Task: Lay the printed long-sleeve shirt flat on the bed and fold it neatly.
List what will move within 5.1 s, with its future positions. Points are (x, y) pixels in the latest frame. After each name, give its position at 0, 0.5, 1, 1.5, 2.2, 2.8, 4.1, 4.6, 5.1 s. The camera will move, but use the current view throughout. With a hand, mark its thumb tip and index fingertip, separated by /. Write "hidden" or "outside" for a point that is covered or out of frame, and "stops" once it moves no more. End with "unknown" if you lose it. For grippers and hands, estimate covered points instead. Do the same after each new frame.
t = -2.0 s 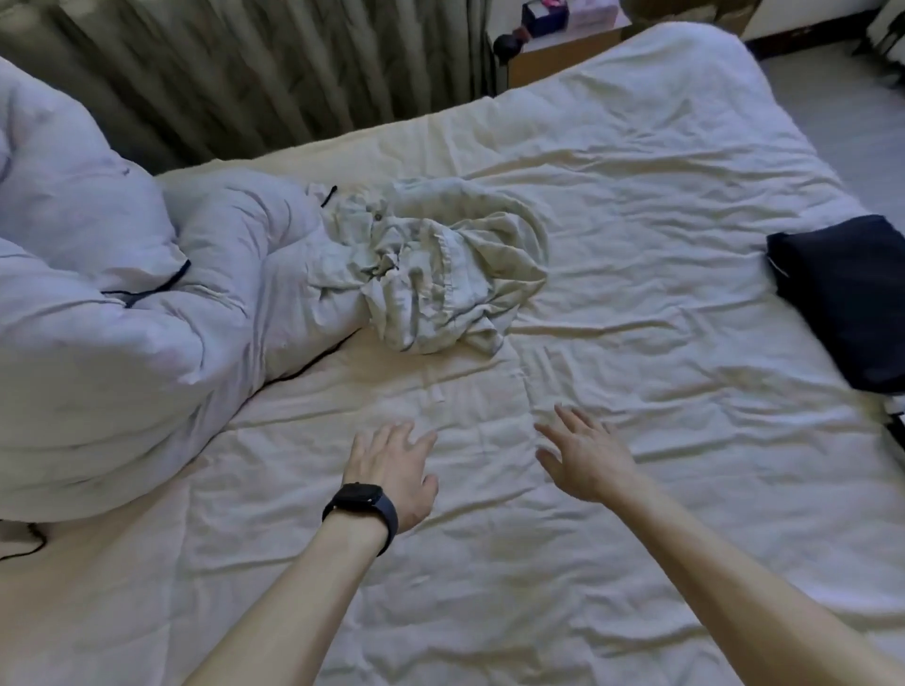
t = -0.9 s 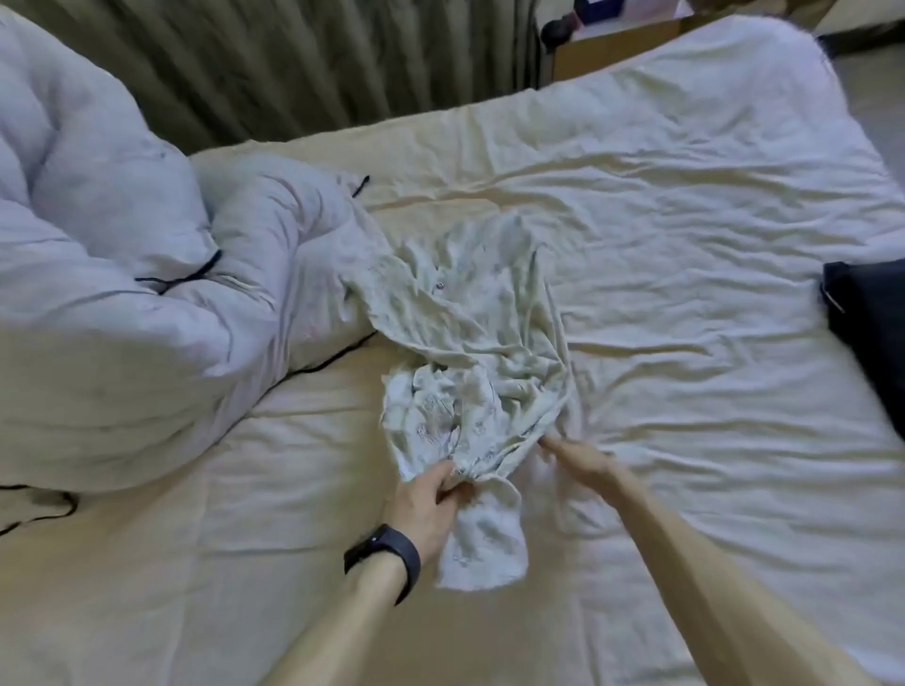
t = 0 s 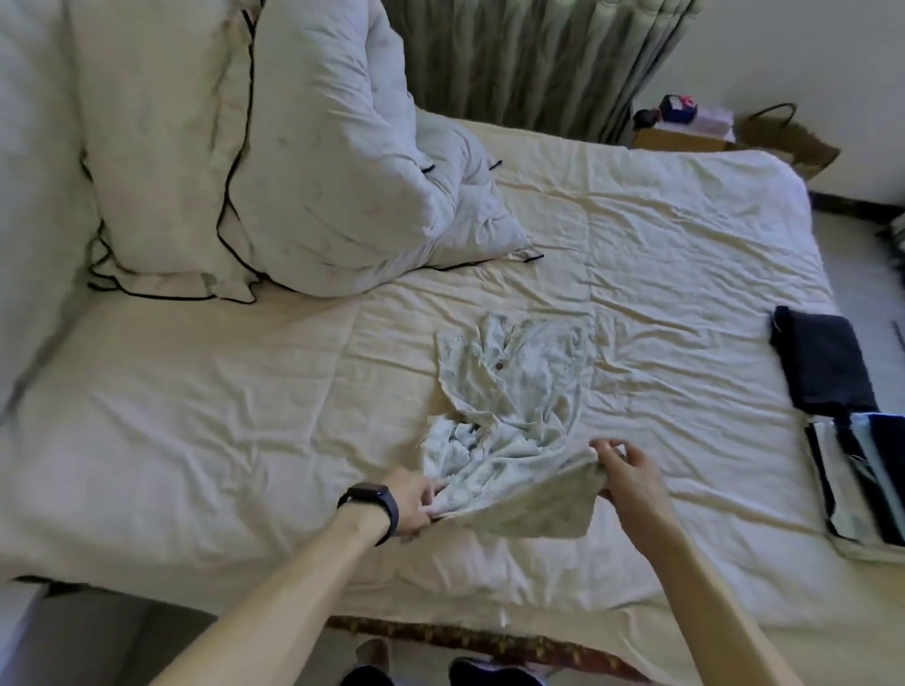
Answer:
pale green printed long-sleeve shirt: (512, 424) (494, 455) (566, 477) (686, 249) (561, 238) (566, 294) (466, 391) (429, 391) (368, 383)
left hand: (422, 509)/(423, 504) (408, 430)/(400, 447) (767, 181)/(694, 229) outside outside (521, 175)/(499, 190) (376, 166)/(343, 151) (359, 195)/(332, 162) (279, 167)/(234, 102)
right hand: (598, 442)/(586, 447) (661, 470)/(671, 456) (652, 288)/(694, 254) outside outside outside (645, 243)/(618, 268) (598, 304)/(614, 236) (560, 311)/(553, 241)

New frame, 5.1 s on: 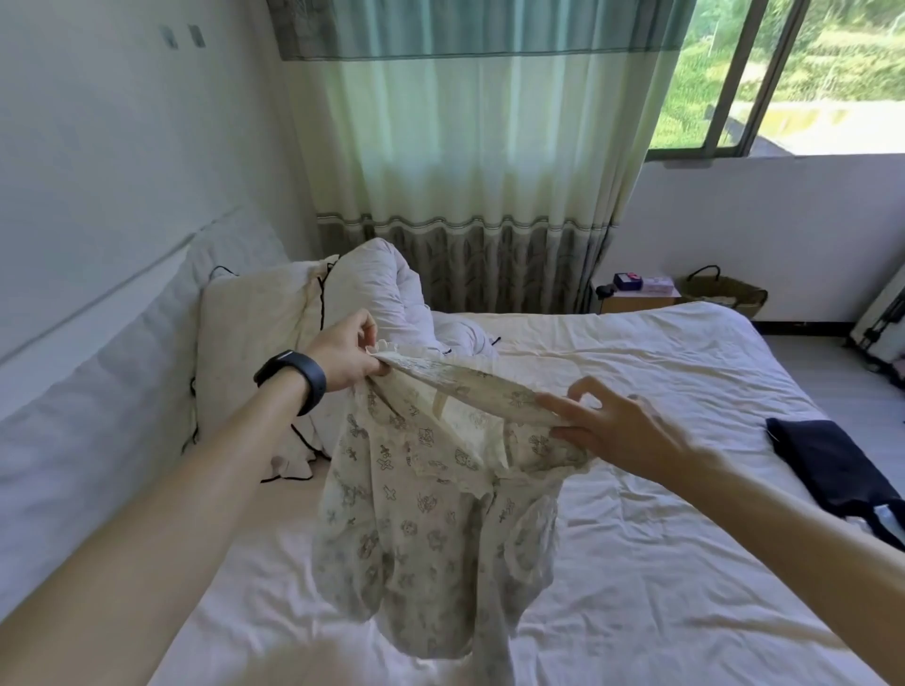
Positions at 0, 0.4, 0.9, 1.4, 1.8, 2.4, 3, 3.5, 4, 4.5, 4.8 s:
pale green printed long-sleeve shirt: (441, 502) (420, 524) (441, 576) (462, 571) (521, 636) (596, 640) (580, 679) (356, 656) (357, 557) outside outside
left hand: (385, 371)/(368, 345) (367, 374)/(349, 351) (391, 421)/(373, 389) (395, 443)/(385, 459) (441, 546)/(445, 553) (540, 601)/(528, 543) (511, 477)/(529, 470) (415, 322)/(428, 307) (250, 337)/(275, 329) outside/(326, 673) outside/(274, 682)
right hand: (558, 427)/(543, 388) (552, 393)/(532, 404) (513, 483)/(530, 480) (553, 433)/(559, 466) (555, 441)/(571, 477) (698, 505)/(660, 529) outside outside/(522, 556) (481, 536)/(472, 538) (671, 510)/(658, 525) (696, 554)/(683, 567)

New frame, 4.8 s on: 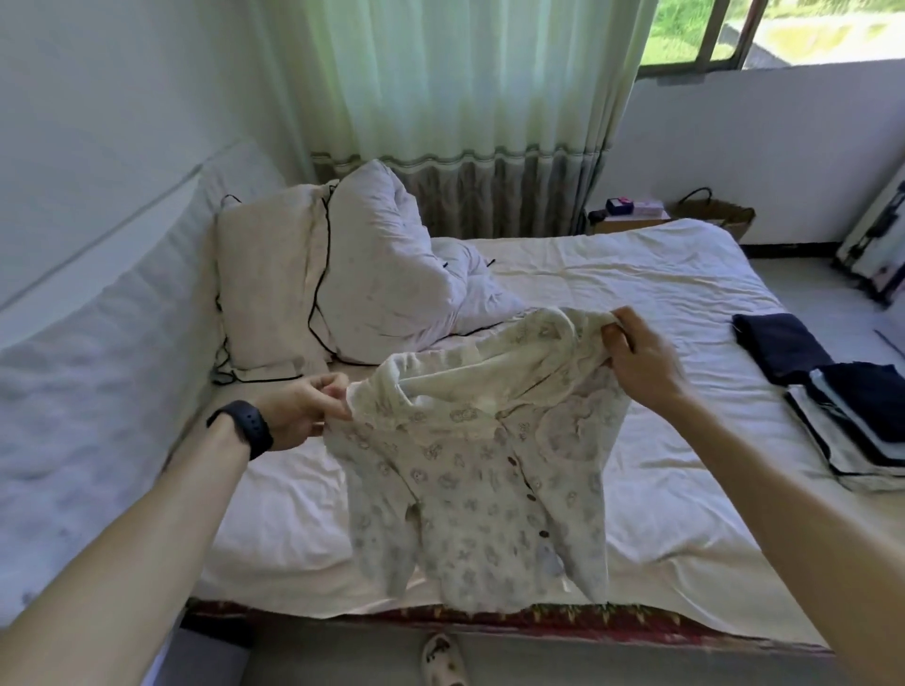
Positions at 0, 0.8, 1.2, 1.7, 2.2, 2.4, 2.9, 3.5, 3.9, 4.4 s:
pale green printed long-sleeve shirt: (484, 460) (459, 434) (454, 424) (468, 443) (469, 442) (469, 442) (469, 442) (468, 445) (468, 443) (470, 456)
left hand: (350, 419)/(325, 394) (328, 368)/(331, 363) (387, 326)/(377, 333) (407, 363)/(404, 362) (410, 370)/(413, 361) (425, 383)/(421, 360) (414, 556)/(418, 515) (380, 500)/(385, 495) (377, 522)/(381, 507) (366, 563)/(363, 544)
right hand: (611, 323)/(601, 331) (600, 344)/(604, 352) (546, 327)/(543, 336) (525, 354)/(525, 362) (499, 373)/(511, 363) (497, 381)/(509, 366) (517, 550)/(548, 520) (512, 527)/(544, 513) (530, 512)/(533, 512) (554, 557)/(558, 557)

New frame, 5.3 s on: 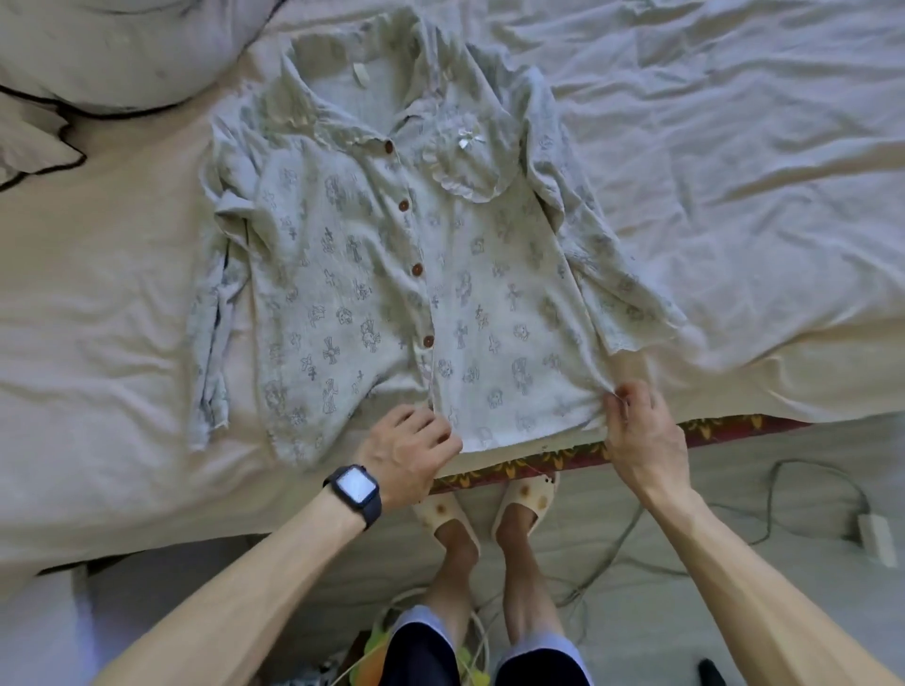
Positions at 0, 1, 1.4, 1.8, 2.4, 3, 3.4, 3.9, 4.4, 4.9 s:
pale green printed long-sleeve shirt: (413, 262) (411, 262) (417, 261) (420, 266) (422, 268) (401, 276) (403, 281) (406, 279) stops
left hand: (426, 454)/(441, 449) (330, 462)/(336, 441) (300, 468)/(291, 440) (243, 492)/(252, 469) (267, 481)/(246, 461) (519, 433)/(512, 402) (502, 428)/(495, 428) (503, 448)/(501, 436) (450, 375)/(441, 349) (435, 121)/(413, 105)
right hand: (611, 395)/(616, 397) (622, 442)/(613, 413) (389, 415)/(421, 418) (433, 436)/(438, 445) (447, 457)/(459, 463) (542, 422)/(551, 407) (612, 443)/(615, 457) (614, 440)/(612, 441) (518, 368)/(513, 348) (534, 98)/(569, 97)

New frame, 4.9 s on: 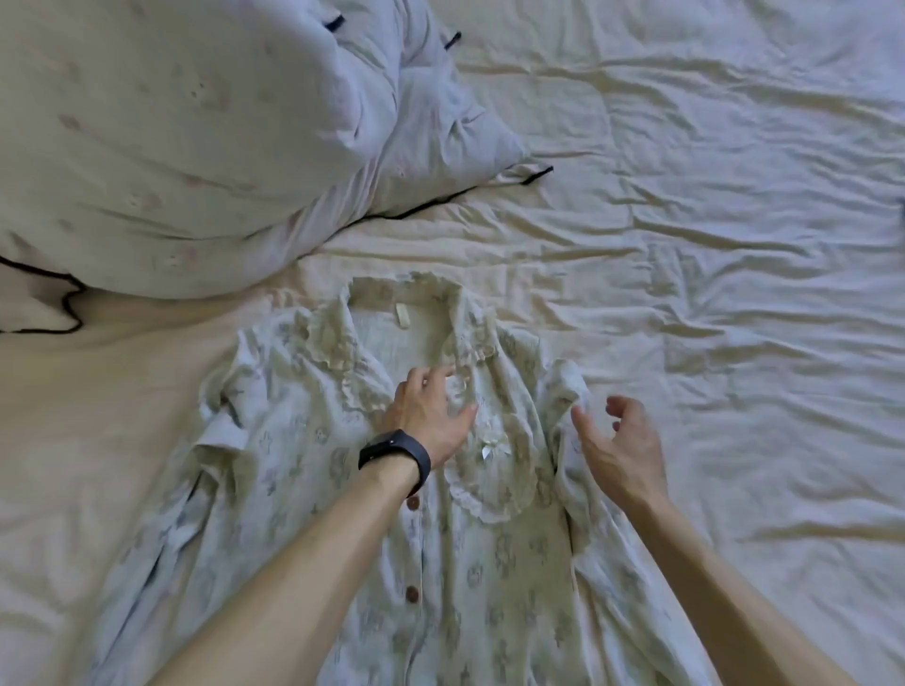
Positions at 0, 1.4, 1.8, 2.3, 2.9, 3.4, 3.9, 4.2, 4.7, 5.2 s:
pale green printed long-sleeve shirt: (403, 509) (438, 445) (435, 452) (380, 458) (375, 455) (370, 500) (378, 512) (459, 507) (508, 503) (575, 450)
left hand: (472, 400)/(451, 369) (461, 302)/(459, 309) (412, 360)/(391, 328) (185, 356)/(177, 371) (221, 311)/(223, 317) (369, 454)/(378, 407) (499, 476)/(515, 429) (518, 477)/(522, 444) (651, 390)/(633, 375) (689, 384)/(683, 383)
right hand: (576, 408)/(606, 402) (575, 322)/(581, 332) (502, 364)/(494, 318) (364, 311)/(361, 320) (370, 286)/(371, 286) (427, 533)/(462, 492) (640, 615)/(662, 588) outside/(900, 479) (885, 523)/(897, 533) outside/(899, 498)

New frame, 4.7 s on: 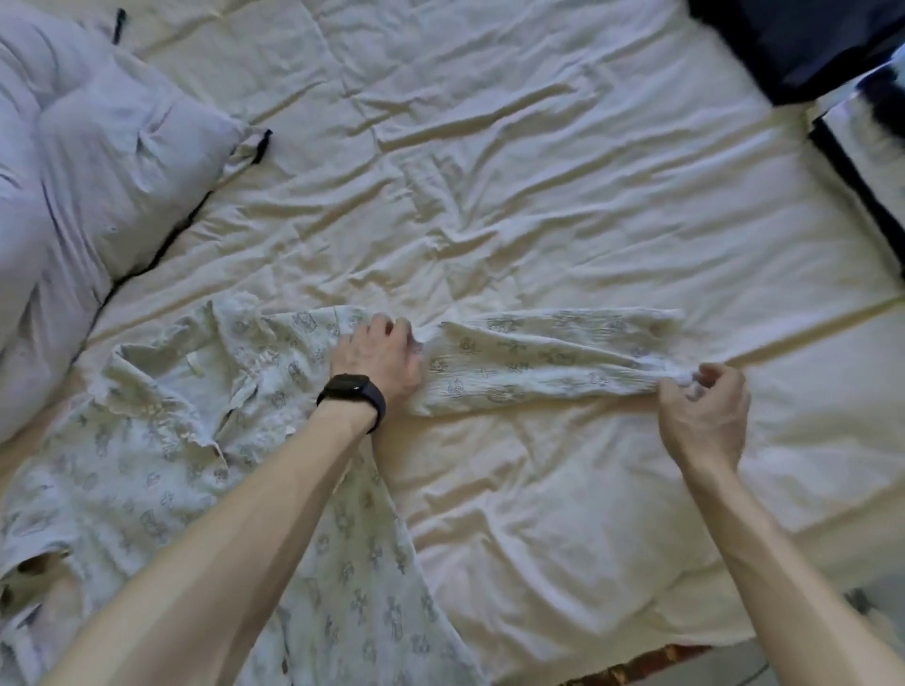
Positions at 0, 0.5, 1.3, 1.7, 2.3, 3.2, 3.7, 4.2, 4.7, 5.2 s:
pale green printed long-sleeve shirt: (247, 545) (295, 469) (346, 418) (376, 410) (369, 470) (218, 580) (207, 572) (221, 551) (215, 564) (208, 584)
left hand: (412, 344)/(404, 329) (463, 311)/(461, 311) (619, 317)/(601, 300) (620, 278)/(605, 280) (653, 247)/(639, 251) outside (137, 680)/outside outside outside outside/(131, 655)
right hand: (662, 377)/(696, 371) (705, 295)/(703, 329) (670, 349)/(697, 339) (683, 356)/(702, 361) (679, 331)/(694, 339) outside outside outside outside outside

